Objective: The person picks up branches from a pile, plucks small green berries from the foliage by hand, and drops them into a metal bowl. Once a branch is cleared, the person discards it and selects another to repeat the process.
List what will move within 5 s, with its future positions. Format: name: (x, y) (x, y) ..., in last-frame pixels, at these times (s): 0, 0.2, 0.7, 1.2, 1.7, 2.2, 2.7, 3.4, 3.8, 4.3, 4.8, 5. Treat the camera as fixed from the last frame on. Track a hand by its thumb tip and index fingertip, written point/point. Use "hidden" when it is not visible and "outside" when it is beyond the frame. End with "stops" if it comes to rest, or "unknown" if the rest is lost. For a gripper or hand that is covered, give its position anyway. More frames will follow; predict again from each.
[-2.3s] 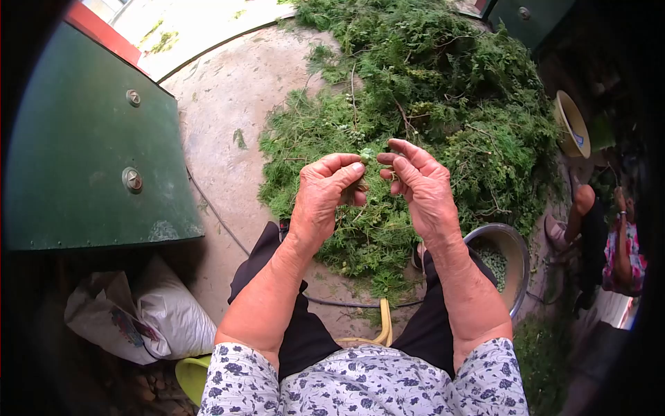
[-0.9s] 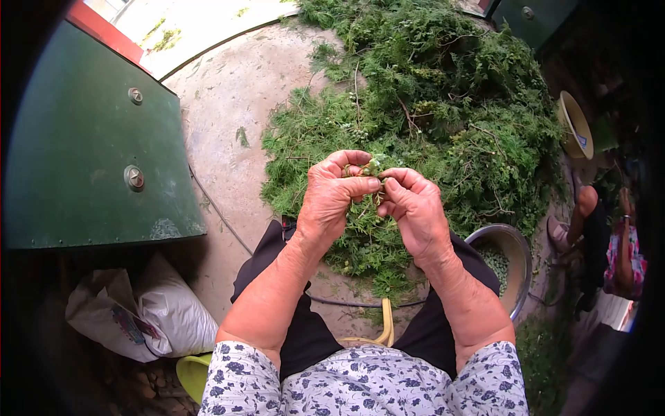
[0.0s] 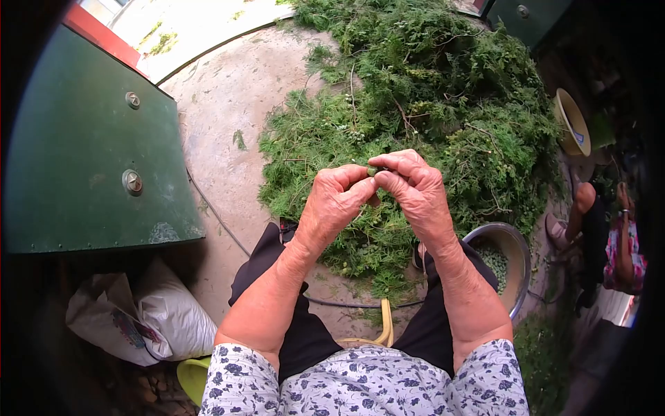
small cypress sprig with green berries: (372, 173) (374, 182) (383, 188) (370, 169) (376, 179) (365, 191) (316, 211) (309, 200) (319, 195) hidden hidden hidden
fan-shaped leafy cypress sprig: hidden hidden hidden hidden hidden (376, 296) (376, 296) (386, 282) (367, 268) (373, 185) (380, 159) (382, 168)
left hand: (376, 181)/(378, 184) (381, 189)/(377, 192) (377, 186)/(381, 193) (363, 169)/(372, 163) (371, 188)/(371, 146) (366, 193)/(371, 188) (328, 180)/(328, 173) (317, 168)/(318, 166) (329, 164)/(331, 162) (320, 163)/(326, 165) (367, 171)/(377, 170) (371, 179)/(366, 178)
right hand: (382, 175)/(377, 161) (381, 177)/(378, 169) (395, 169)/(386, 178) (417, 152)/(405, 155) (376, 187)/(377, 184) (497, 206)/(496, 194) (514, 214)/(512, 209) (379, 298)/(381, 289) (380, 259)/(380, 256) (411, 175)/(408, 171) (414, 150)/(411, 139) (408, 153)/(404, 143)

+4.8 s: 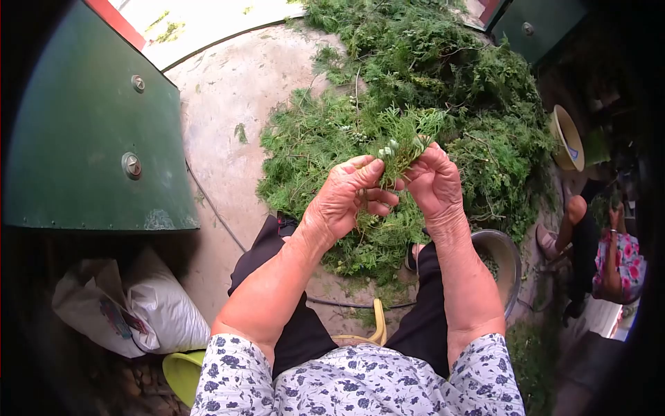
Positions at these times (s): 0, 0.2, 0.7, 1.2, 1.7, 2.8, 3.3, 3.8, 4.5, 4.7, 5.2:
fan-shaped leafy cypress sprig: (402, 148) (402, 157) (366, 138) (375, 146) (373, 142) (383, 147) (370, 141) (383, 145) (378, 147) (359, 139) (345, 153)
left hand: (381, 162)/(389, 163) (385, 170)/(379, 170) (380, 169)/(370, 173) (389, 175)/(386, 171) (387, 169)/(380, 169) (394, 177)/(391, 182) (382, 168)/(383, 166) (388, 173)/(381, 176) (379, 173)/(377, 177) (373, 165)/(373, 162) (359, 174)/(360, 173)
right hand: (424, 147)/(422, 137) (418, 150)/(414, 141) (432, 142)/(428, 139) (400, 164)/(396, 165) (430, 144)/(416, 145) (399, 164)/(402, 163) (440, 143)/(431, 149) (406, 157)/(399, 155) (392, 170)/(396, 162) (412, 166)/(414, 161) (512, 224)/(506, 225)

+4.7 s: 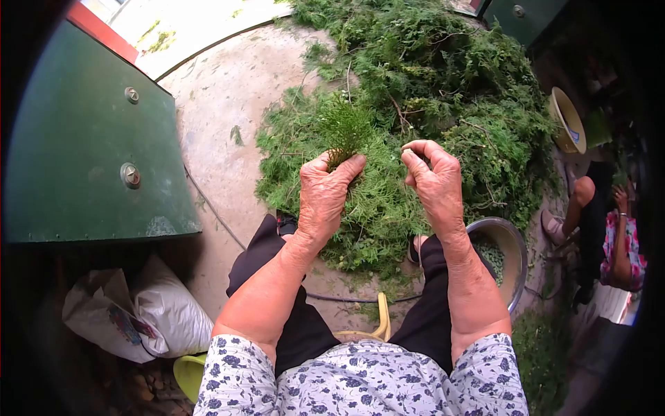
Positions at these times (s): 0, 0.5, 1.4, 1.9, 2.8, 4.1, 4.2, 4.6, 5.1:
fan-shaped leafy cypress sprig: (344, 135) (335, 146) (311, 172) (299, 163) (312, 147) (337, 134) (338, 133) (352, 136) (328, 127)
left hand: (362, 160)/(363, 156) (350, 170)/(352, 168) (297, 149)/(297, 144) (297, 148)/(303, 144) (332, 169)/(329, 165) (360, 166)/(357, 154) (363, 163)/(361, 152) (371, 166)/(373, 156) (352, 141)/(355, 139)
right hand: (404, 158)/(406, 153) (514, 211)/(508, 213) (405, 210)/(402, 209) (367, 226)/(365, 226) (360, 191)/(353, 187) (368, 160)/(364, 155) (373, 158)/(369, 153) (380, 159)/(378, 152) (472, 154)/(468, 147)

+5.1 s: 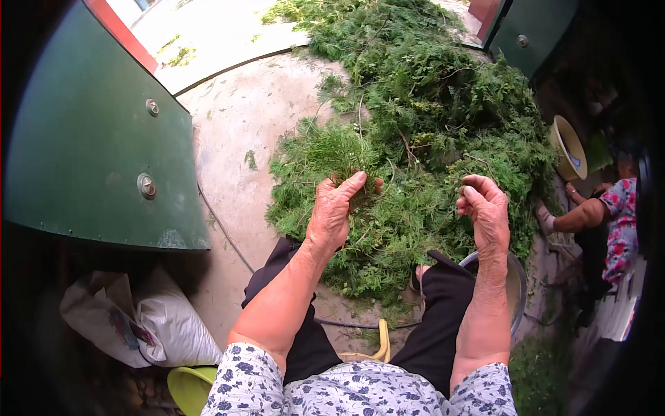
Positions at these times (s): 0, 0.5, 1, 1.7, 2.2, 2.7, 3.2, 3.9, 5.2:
fan-shaped leafy cypress sprig: (343, 161) (332, 170) (339, 161) (359, 168) (366, 179) (356, 169) (370, 186) hidden hidden
left hand: (363, 174)/(366, 173) (342, 171)/(351, 171) (358, 185)/(360, 178) (356, 188)/(364, 178) (376, 198)/(363, 176) (352, 183)/(355, 175) (333, 183)/(319, 160) (269, 177)/(267, 168) (247, 173)/(251, 166)
right hand: (469, 187)/(465, 180) (472, 234)/(468, 228) (381, 192)/(386, 177) (354, 212)/(354, 201) (362, 210)/(362, 204) (360, 199)/(365, 182) (372, 217)/(369, 216) (384, 55)/(384, 45) (332, 219)/(335, 210)

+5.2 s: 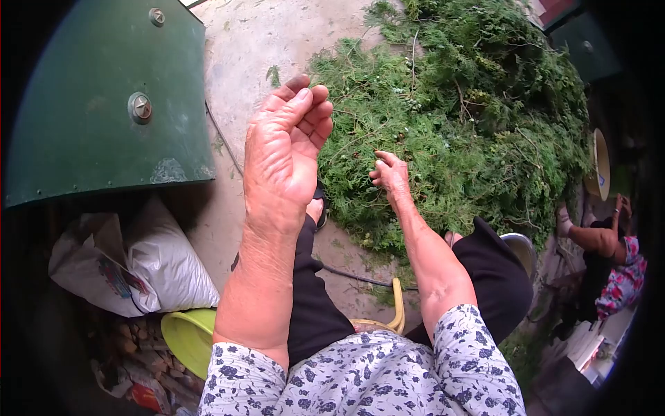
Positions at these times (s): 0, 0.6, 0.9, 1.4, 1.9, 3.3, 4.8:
thin-stemmed cypress branch: (372, 168) (379, 178) (407, 231) (385, 269) hidden hidden hidden
left hand: (302, 91)/(305, 82) (305, 98)/(305, 88) (373, 160)/(373, 152) (402, 264)/(398, 240) (253, 165)/(255, 154) (223, 150)/(231, 135) (284, 144)/(287, 131)
right hand: (375, 163)/(377, 152) (387, 163)/(380, 162) (416, 227)/(405, 227) (390, 317)/(383, 316) (419, 300)/(418, 297) (377, 167)/(381, 158) (376, 148)/(372, 131)

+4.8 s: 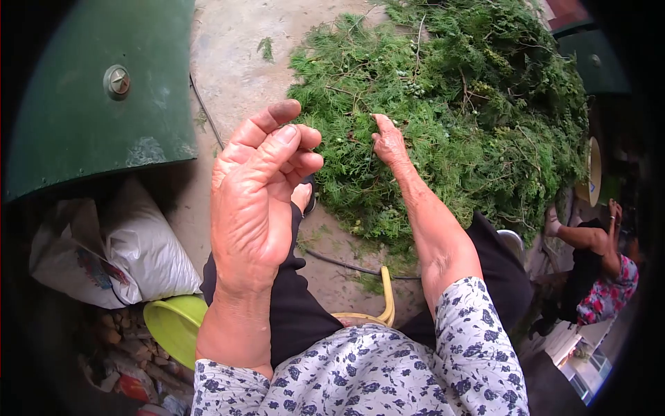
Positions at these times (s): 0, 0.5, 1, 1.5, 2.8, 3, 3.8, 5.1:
cypress sprig with brown stem and berries: (382, 131) (390, 173) (438, 254) (426, 301) (415, 302) (413, 305) (405, 294) (415, 286)
left hand: (290, 129)/(293, 111) (316, 138)/(319, 119) (430, 232)/(429, 241) (434, 312)/(438, 287) (414, 304)/(419, 295) (417, 305)/(420, 297) (415, 290)/(415, 290) (406, 290)/(411, 286)
right hand: (375, 133)/(373, 114) (408, 179)/(401, 169) (455, 267)/(452, 252) (403, 338)/(402, 336) (425, 307)/(428, 298) (426, 308)/(430, 303) (435, 288)/(429, 281) (472, 308)/(454, 300)

